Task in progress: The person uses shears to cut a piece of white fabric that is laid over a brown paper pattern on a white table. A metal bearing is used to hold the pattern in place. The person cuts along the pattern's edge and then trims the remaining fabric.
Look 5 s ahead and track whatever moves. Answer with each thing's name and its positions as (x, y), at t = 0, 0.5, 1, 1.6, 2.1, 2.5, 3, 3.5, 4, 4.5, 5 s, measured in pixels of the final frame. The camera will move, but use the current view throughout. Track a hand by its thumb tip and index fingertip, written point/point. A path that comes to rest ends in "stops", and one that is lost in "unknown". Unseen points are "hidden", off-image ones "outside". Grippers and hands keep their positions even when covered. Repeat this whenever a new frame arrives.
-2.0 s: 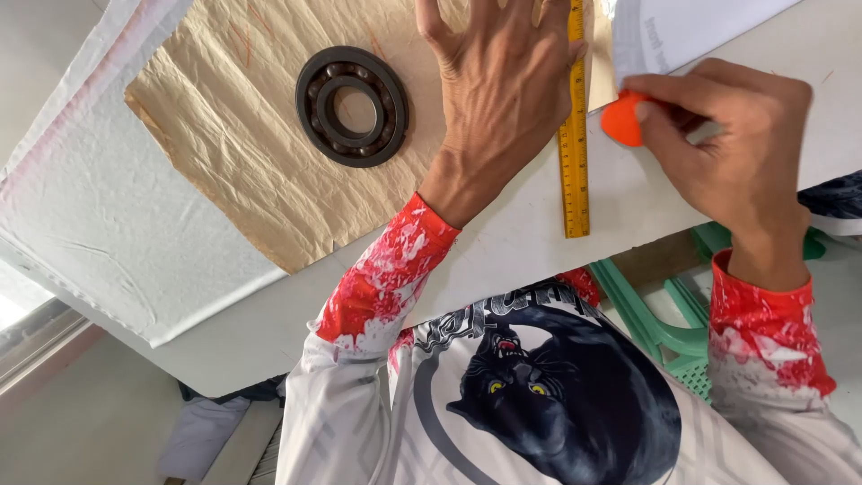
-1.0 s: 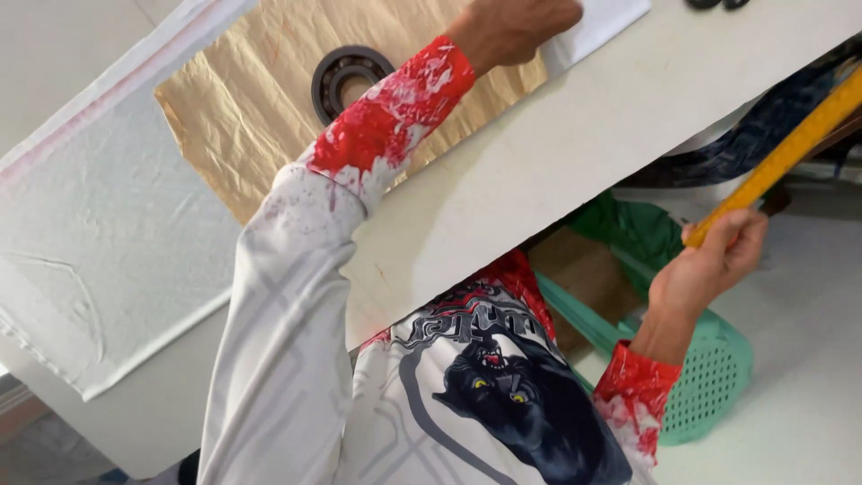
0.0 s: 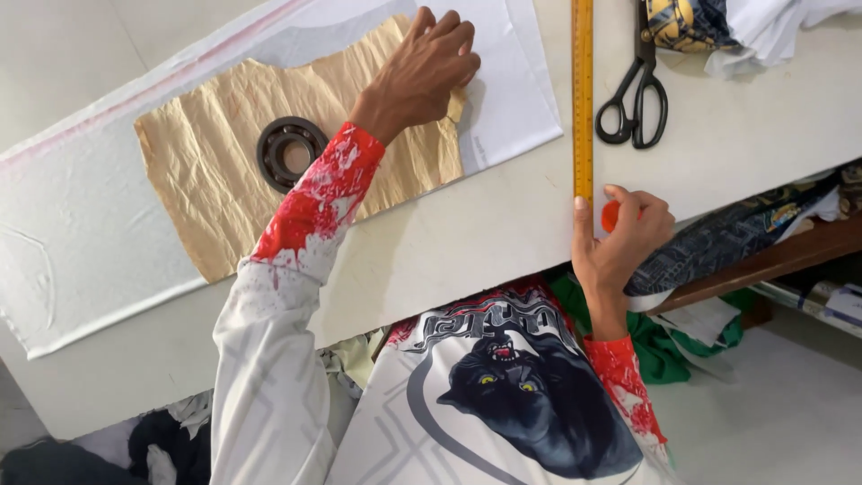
yellow ruler: (582, 101) (496, 141) stops
black tailor's shears: (641, 65) (641, 65) (651, 115) (500, 275) (484, 252) (478, 250) (476, 248) (470, 244) (464, 242) (453, 234) (447, 226)
brown paper pattern: (299, 148) (257, 156) (238, 174) stops
left hand: (444, 80)/(455, 80) (206, 240)/(230, 214) (372, 181)/(364, 175) (393, 189)/(381, 176) (390, 182)/(382, 175) stops
right hand: (584, 199)/(605, 193) (629, 121)/(646, 95) (661, 173)/(680, 115) (518, 336)/(523, 294) (501, 312)/(503, 265) (492, 306)/(497, 265) (485, 308)/(495, 265) (478, 308)/(489, 264) (468, 303)/(481, 264) (452, 299)/(469, 260) (442, 291)/(461, 253)

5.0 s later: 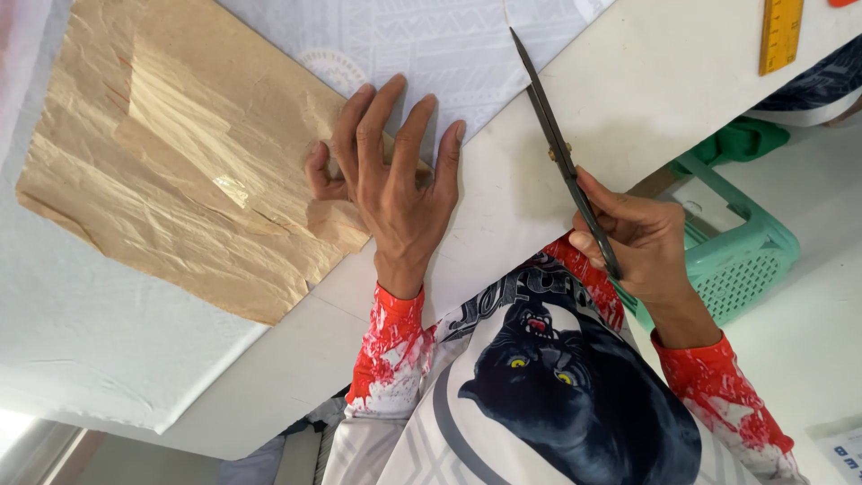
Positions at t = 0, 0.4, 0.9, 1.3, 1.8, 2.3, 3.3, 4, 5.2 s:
black tailor's shears: (566, 159) (557, 151) (542, 145) (529, 143) (512, 133) (499, 121) (481, 92) (481, 65) (487, 41)
left hand: (451, 114)/(433, 108) (452, 114)/(433, 107) (455, 114)/(435, 106) (456, 115)/(439, 107) (458, 118)/(442, 110) (458, 122)/(448, 115) (412, 145)/(447, 125) (397, 215)/(413, 125) (402, 228)/(422, 129)
right hand: (570, 239)/(581, 177) (563, 234)/(574, 172) (540, 231)/(557, 168) (524, 225)/(539, 163) (498, 222)/(520, 158) (480, 211)/(508, 148) (457, 183)/(485, 126) (451, 157)/(482, 101) (454, 125)/(485, 72)

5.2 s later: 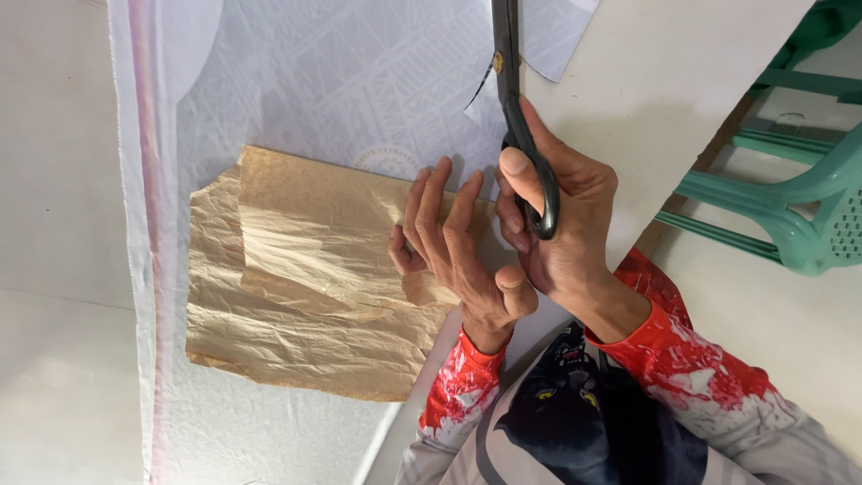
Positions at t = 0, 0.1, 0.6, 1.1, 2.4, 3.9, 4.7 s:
black tailor's shears: (508, 74) (507, 68) (538, 68) (727, 77) outside outside outside
brown paper pattern: (317, 276) (317, 276) (317, 276) (317, 276) (323, 267) (339, 237) (348, 216)
left hand: (502, 275)/(479, 175) (507, 276)/(480, 176) (536, 291)/(504, 194) (530, 211)/(506, 202) (348, 319)/(351, 314) outside outside
right hand: (507, 159)/(516, 100) (505, 156)/(514, 95) (550, 167)/(530, 104) (720, 170)/(746, 87) outside outside outside

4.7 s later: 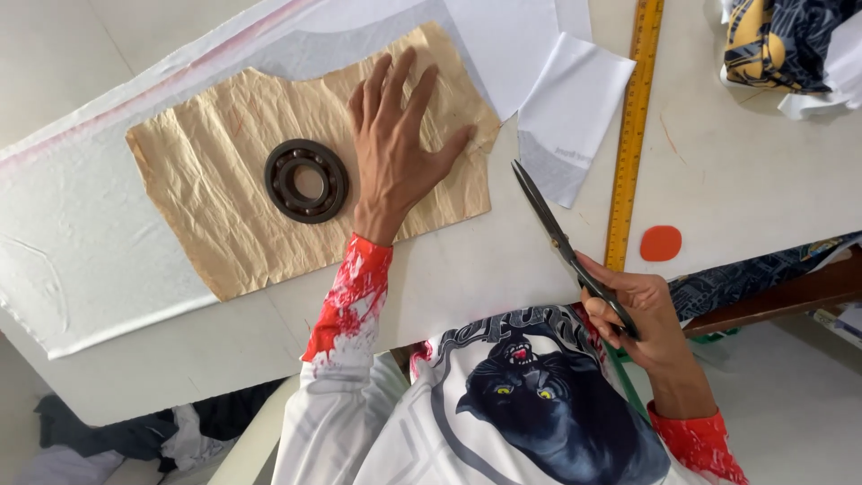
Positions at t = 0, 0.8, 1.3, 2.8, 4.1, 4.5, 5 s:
black tailor's shears: (568, 252) (573, 211) (567, 190) (563, 187) (556, 181) (557, 181) (551, 175)
left hand: (471, 123)/(435, 71) (481, 121)/(438, 55) (481, 118)/(444, 47) (478, 114)/(443, 54) (462, 77)/(444, 56) (471, 80)/(454, 60) (468, 80)/(453, 57)
right hand: (590, 300)/(581, 257) (604, 258)/(585, 221) (601, 241)/(584, 199) (581, 249)/(581, 197) (568, 240)/(572, 187) (572, 243)/(572, 188) (563, 239)/(568, 179)

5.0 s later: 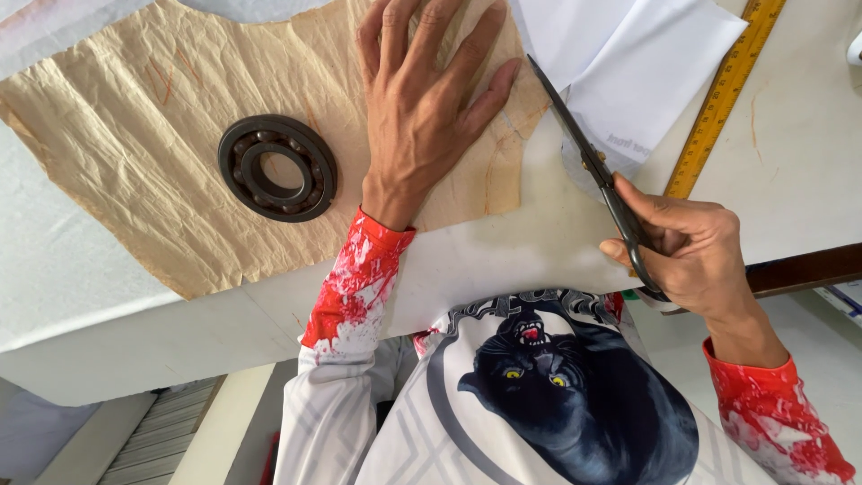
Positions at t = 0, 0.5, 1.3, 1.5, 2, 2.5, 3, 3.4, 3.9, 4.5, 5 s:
black tailor's shears: (597, 168) (588, 163) (576, 144) (575, 142) (570, 134) (564, 122) (557, 97) (551, 80) (543, 66) (609, 149) (692, 232)
white printed fabric: (283, 129) (283, 129) (283, 129) (283, 129) (283, 129) (283, 129) (283, 129) (283, 129) (283, 129) (283, 129) (266, 118)
left hand: (513, 50)/(496, 13) (512, 51)/(493, 15) (514, 51)/(487, 0) (514, 48)/outside (514, 49)/outside (513, 49)/outside (513, 51)/outside (511, 49)/outside (511, 49)/outside (515, 57)/outside (626, 119)/(630, 37)
right hand: (602, 249)/(618, 177) (592, 244)/(610, 173) (576, 231)/(598, 159) (574, 228)/(599, 152) (565, 216)/(591, 138) (561, 208)/(586, 129) (555, 190)/(577, 107) (547, 179)/(570, 92) (543, 165)/(563, 80) (616, 241)/(632, 162) (701, 297)/(707, 241)

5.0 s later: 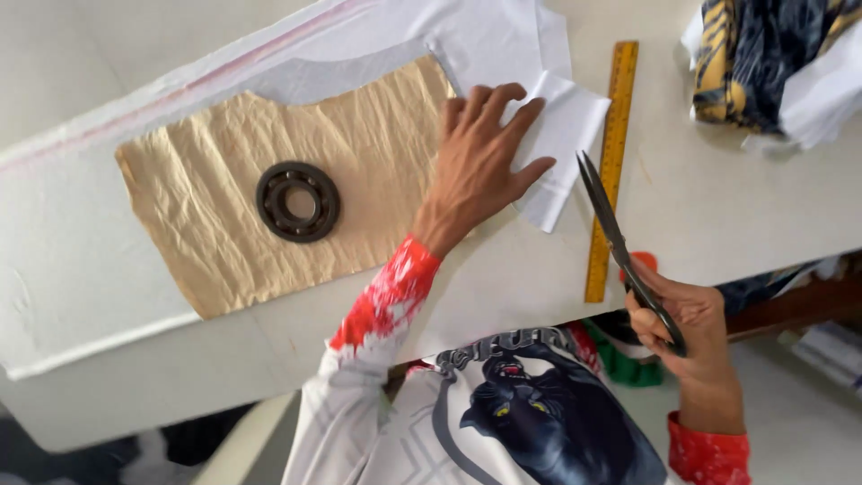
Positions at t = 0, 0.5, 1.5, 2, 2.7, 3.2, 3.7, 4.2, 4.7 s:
black tailor's shears: (620, 251) (631, 171) (561, 24) (568, 19) (548, 20) (536, 24) (526, 27) (511, 32) (490, 41)
white printed fabric: (296, 168) (302, 142) (314, 91) stops
right hand: (638, 305)/(633, 257) (667, 225)/(650, 169) (642, 22)/(581, 3) (654, 16)/outside (629, 22)/(550, 2) (617, 26)/(537, 6) (607, 31)/(526, 12) (590, 34)/(510, 17) (565, 44)/(488, 25)

